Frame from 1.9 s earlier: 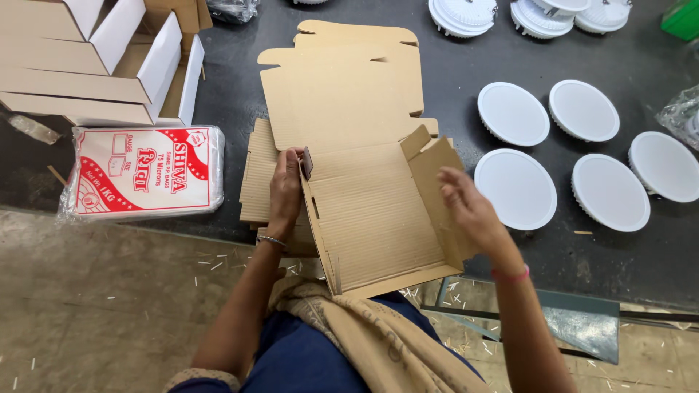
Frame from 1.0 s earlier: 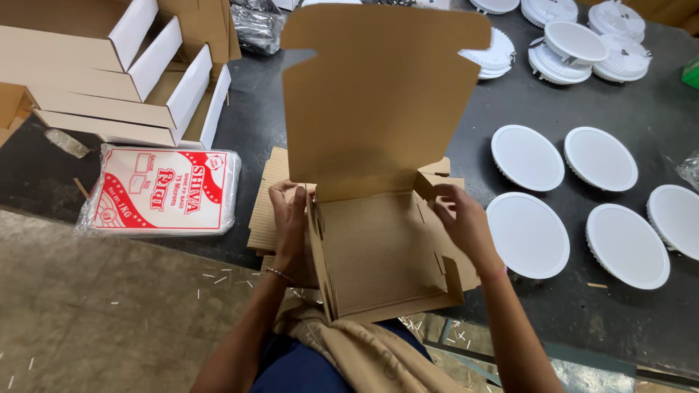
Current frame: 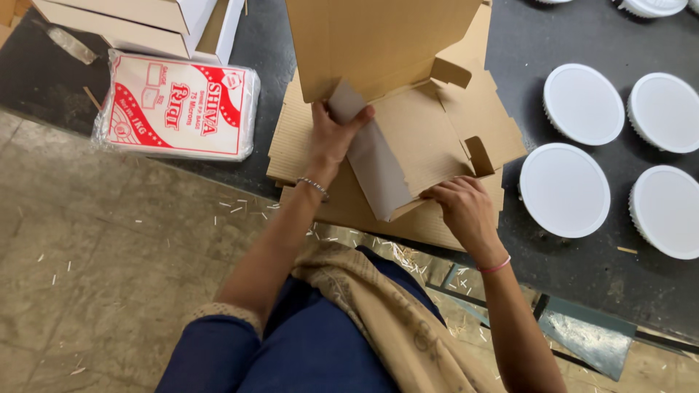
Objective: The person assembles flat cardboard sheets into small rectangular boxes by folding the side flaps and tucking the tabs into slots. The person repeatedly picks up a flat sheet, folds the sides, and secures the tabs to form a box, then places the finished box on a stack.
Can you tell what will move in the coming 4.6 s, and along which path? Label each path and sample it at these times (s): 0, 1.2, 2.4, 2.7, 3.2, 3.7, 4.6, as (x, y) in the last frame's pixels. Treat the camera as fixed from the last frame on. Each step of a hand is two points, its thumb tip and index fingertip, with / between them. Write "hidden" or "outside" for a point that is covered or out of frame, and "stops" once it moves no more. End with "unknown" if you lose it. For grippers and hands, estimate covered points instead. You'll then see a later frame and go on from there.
brown and white cardboard box with lid: (417, 140) (416, 132) (415, 129) (408, 131) stops
left hand: (375, 111)/(335, 96) (361, 119)/(332, 93) (347, 114)/(329, 100) (346, 108)/(338, 108) (346, 106)/(333, 98) (346, 108)/(337, 104) (358, 107)/(322, 106)
right hand: (435, 198)/(425, 195) (400, 221)/(410, 210) (404, 201)/(410, 200) (406, 200)/(411, 199) (394, 198)/(406, 187) (397, 216)/(381, 170) (403, 197)/(394, 165)

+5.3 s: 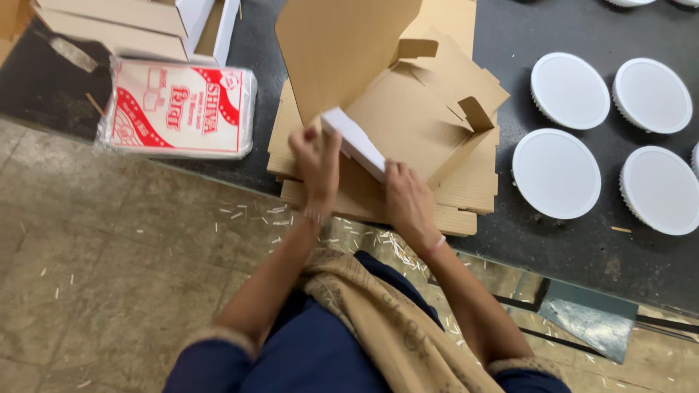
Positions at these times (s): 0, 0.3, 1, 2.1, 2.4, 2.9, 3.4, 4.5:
brown and white cardboard box with lid: (411, 122) (421, 125) (422, 127) (352, 115) (351, 113) (420, 137) (421, 135) (425, 120)
left hand: (337, 129)/(314, 128) (409, 190)/(398, 161) (404, 170)/(388, 163) (354, 178)/(362, 174) (328, 158)/(329, 157) (385, 177)/(381, 171) (397, 218)/(391, 173) (401, 157)/(405, 150)
right hand: (394, 181)/(390, 161) (425, 188)/(421, 174) (412, 175)/(421, 171) (438, 183)/(429, 155) (423, 180)/(409, 169) (471, 225)/(469, 182) (477, 221)/(469, 190) (451, 178)/(447, 145)

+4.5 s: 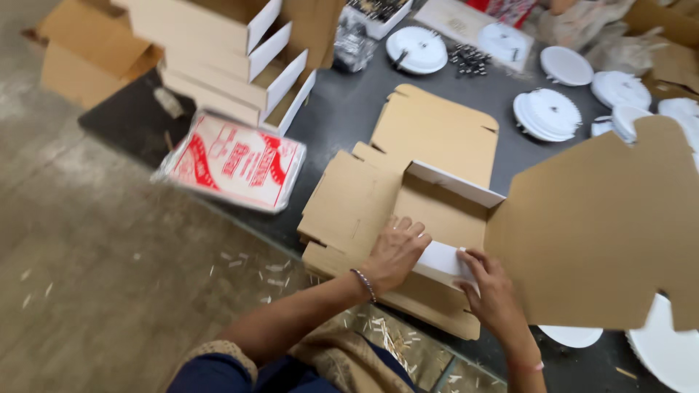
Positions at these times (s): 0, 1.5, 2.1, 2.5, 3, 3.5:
brown and white cardboard box with lid: (442, 222) (423, 237) (443, 241) stops
left hand: (415, 249)/(420, 243) (442, 290)/(428, 287) (427, 295)/(423, 291) (460, 283)/(454, 238) outside outside
right hand: (458, 279)/(459, 248) (489, 239)/(554, 205) (426, 248)/(437, 233) (426, 266)/(430, 242) (420, 256)/(428, 245) (420, 256)/(429, 244)

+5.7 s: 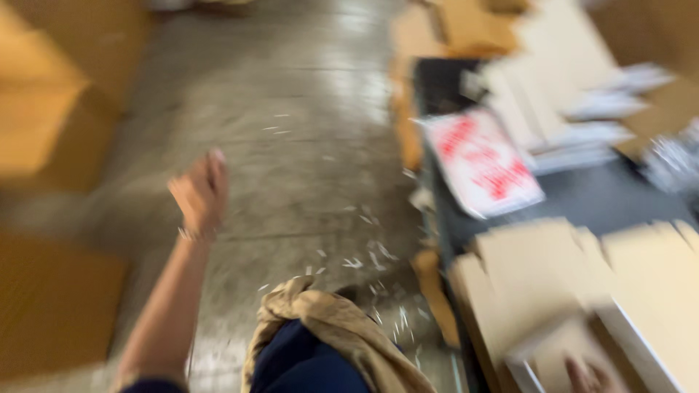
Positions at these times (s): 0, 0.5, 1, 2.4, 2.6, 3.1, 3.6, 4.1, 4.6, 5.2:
brown and white cardboard box with lid: (573, 360) (576, 391) (576, 392) (568, 387) (575, 391) outside (573, 391) outside (567, 378) (566, 382)
left hand: (221, 154)/(216, 178) (498, 390)/(476, 369) outside/(460, 368) (526, 172)/(547, 129) (500, 333)/(534, 322) outside (545, 190)/(598, 228) (561, 238)/(587, 278) (522, 333)/(553, 296) (483, 330)/(490, 315)
right hand: (571, 343)/(587, 345) (543, 360)/(554, 368) (546, 362)/(554, 369) (543, 365)/(549, 371) (545, 363)/(552, 369) (545, 366)/(554, 372) (548, 366)/(554, 373) (517, 339)/(539, 338) (527, 380)/(546, 380) (562, 368)/(571, 367)

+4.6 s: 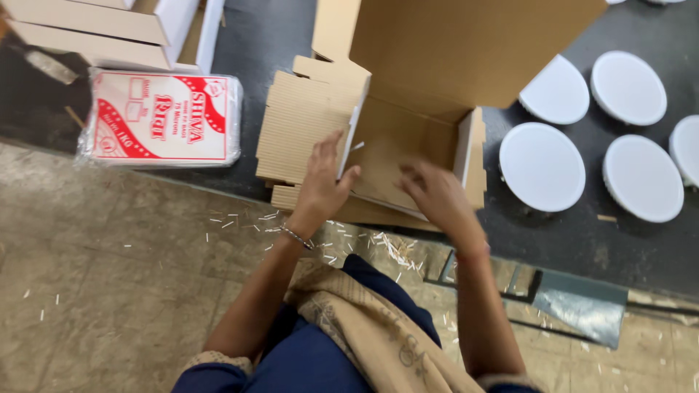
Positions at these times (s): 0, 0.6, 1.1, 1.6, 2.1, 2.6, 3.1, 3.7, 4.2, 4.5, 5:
brown and white cardboard box with lid: (404, 153) (406, 155) (406, 157) (404, 156) (402, 158) (386, 146) (378, 139) (338, 123) (367, 132) (378, 146) (344, 130)
round white LED panel light: (542, 166) (542, 166) (542, 166) (542, 166) (542, 166) (542, 166) (542, 166) (543, 163) (562, 160) (552, 154) (552, 154)
left hand: (362, 169)/(340, 124) (351, 199)/(339, 187) (356, 200)/(339, 187) (353, 202)/(348, 177) (349, 195)/(341, 181) (332, 188)/(333, 172) (339, 186)/(327, 177) (308, 171)/(292, 169) (327, 176)/(318, 173) (343, 192)/(327, 170) (288, 170)/(262, 143)
right hand: (397, 186)/(402, 167) (397, 152)/(398, 144) (377, 137)/(375, 138) (445, 240)/(470, 178) (438, 225)/(457, 179) (432, 211)/(446, 170) (481, 188)/(499, 160) (521, 198)/(529, 176) (516, 181)/(535, 162) (470, 157)/(477, 142) (402, 146)/(405, 129)

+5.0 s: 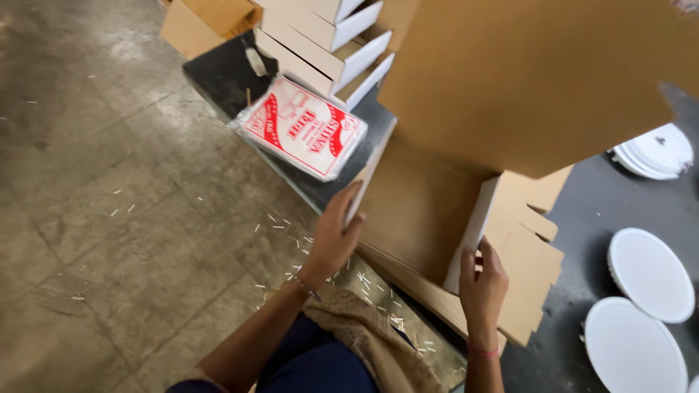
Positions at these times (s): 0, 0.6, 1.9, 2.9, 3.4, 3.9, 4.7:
brown and white cardboard box with lid: (424, 207) (410, 156) (463, 213) outside outside outside hidden
red and white pack of plastic bags: (303, 128) (303, 128) (324, 146) (317, 139) stops
flat brown cardboard sheet: (513, 246) (513, 246) (513, 246) (513, 246) (513, 246) (464, 215) (463, 212)
left hand: (363, 213)/(356, 182) (268, 95)/(256, 88) (313, 81)/(299, 68) (277, 74)/(269, 61) (232, 55)/(222, 44) (332, 188)/(335, 170) (358, 218)/(345, 191)
right hand: (467, 248)/(477, 235) (457, 205)/(466, 182) (467, 278)/(479, 262) (356, 29)/(357, 28) outside/(383, 8) (439, 241)/(469, 234) (527, 334)/(548, 336)

